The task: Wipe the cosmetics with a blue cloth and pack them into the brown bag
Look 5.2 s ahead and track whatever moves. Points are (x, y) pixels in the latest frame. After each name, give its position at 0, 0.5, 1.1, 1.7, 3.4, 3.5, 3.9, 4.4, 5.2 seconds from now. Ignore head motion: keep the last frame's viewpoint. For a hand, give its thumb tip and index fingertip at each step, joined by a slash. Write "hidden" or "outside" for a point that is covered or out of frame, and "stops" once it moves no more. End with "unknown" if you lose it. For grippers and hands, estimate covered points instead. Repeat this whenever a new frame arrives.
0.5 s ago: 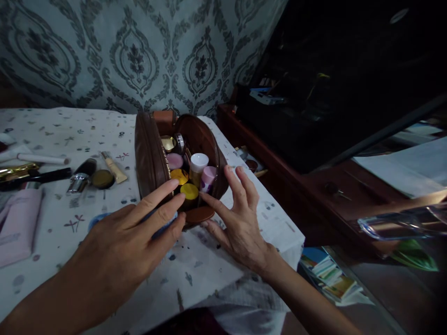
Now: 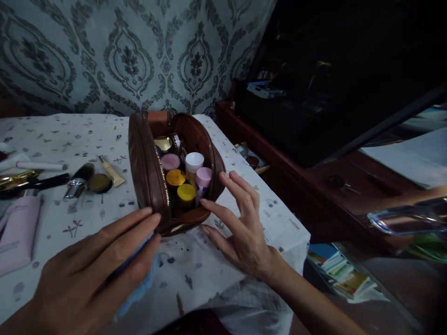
blue cloth: (136, 274) (126, 266) (125, 243) (100, 227) hidden outside outside outside (66, 237)
slim amber bottle with gold cap: (10, 181) (10, 181) (10, 181) (10, 181) hidden hidden hidden (21, 176) (97, 216)
left hand: (121, 262)/(161, 243) (113, 258)/(140, 248) (118, 246)/(133, 237) (93, 232)/(100, 224) unknown
right hand: (204, 224)/(199, 205) (206, 233)/(196, 226) (182, 251)/(165, 255) (75, 246)/(58, 241) (86, 243)/(75, 247) (87, 242)/(76, 246) (88, 242)/(76, 248) (93, 244)/(77, 248) (85, 229)/(87, 223)

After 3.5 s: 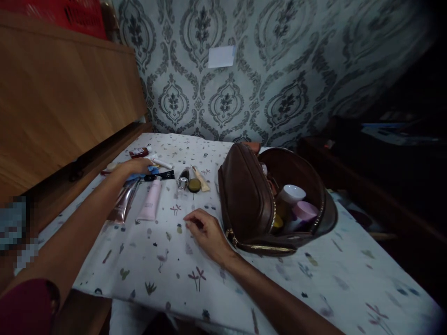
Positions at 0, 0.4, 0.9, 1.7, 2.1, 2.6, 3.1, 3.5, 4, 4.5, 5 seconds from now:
blue cloth: (142, 174) (143, 175) (144, 175) (187, 214) (179, 214) (175, 218) (182, 217) (182, 216) (178, 216) (178, 219) (179, 220)
slim amber bottle with gold cap: hidden hidden (153, 166) (192, 207) (190, 205) (188, 204) (199, 207) (199, 208) (198, 205) (198, 208) (197, 210)
left hand: (152, 175)/(152, 172) (150, 175)/(155, 172) (152, 172)/(152, 171) (198, 192)/(188, 198) (188, 188)/(181, 198) (187, 188)/(183, 197) (191, 200)/(192, 199) (192, 204)/(189, 204) (189, 195)/(186, 203) (190, 200)/(190, 203) (193, 200)/(190, 209)
right hand: (190, 224)/(183, 223) (190, 224)/(184, 224) (192, 227)/(185, 225) (190, 213)/(192, 210) (195, 212)/(195, 210) (196, 210)/(194, 210) (197, 203)/(199, 211) (194, 203)/(203, 217) (192, 207)/(199, 208) (197, 202)/(205, 218) (195, 209)/(198, 214)

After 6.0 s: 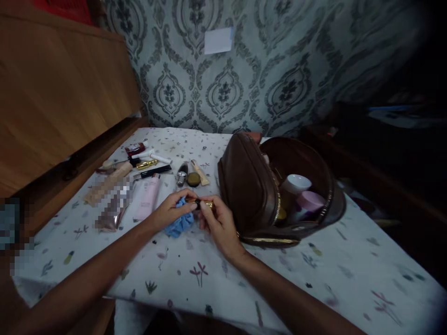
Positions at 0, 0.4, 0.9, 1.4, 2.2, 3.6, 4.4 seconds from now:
blue cloth: (180, 221) (184, 223) (254, 253) (253, 237) (249, 240) (249, 233) (199, 190)
slim amber bottle with gold cap: (200, 204) (197, 205) (321, 205) (313, 226) hidden (277, 210) hidden
left hand: (197, 203)/(195, 204) (199, 206)/(196, 198) (263, 239)/(285, 223) (241, 233)/(276, 237) (233, 238)/(272, 239) (246, 231)/(272, 233) (195, 184)/(199, 174)
right hand: (200, 202)/(198, 203) (209, 213)/(205, 203) (374, 214)/(358, 202) (324, 221)/(321, 224) (284, 225)/(292, 232) (296, 194)/(299, 210) (240, 246)/(231, 252)

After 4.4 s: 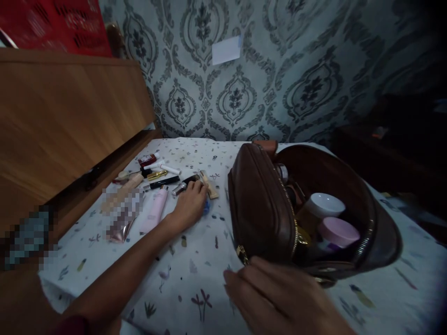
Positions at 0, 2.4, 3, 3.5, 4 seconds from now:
blue cloth: (206, 204) hidden (195, 231) (202, 229) (186, 228)
right hand: (240, 285)/(230, 290) (188, 226)/(203, 212) (199, 215)/(207, 208) (194, 224)/(204, 211) (187, 227)/(194, 209)

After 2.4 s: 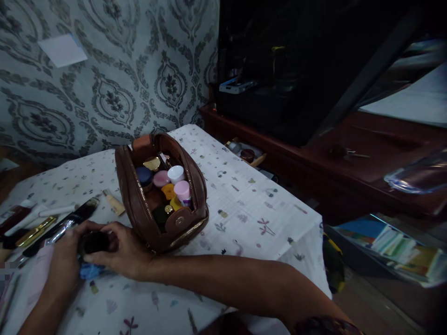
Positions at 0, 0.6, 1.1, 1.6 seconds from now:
blue cloth: hidden (92, 266) (95, 260) (77, 274)
small dark jar with olive-gold lid: (96, 243) (95, 238) (104, 239) (86, 252)
right hand: (66, 274)/(96, 240) (79, 251)/(99, 233) (96, 257)/(104, 235) (73, 273)/(84, 243)

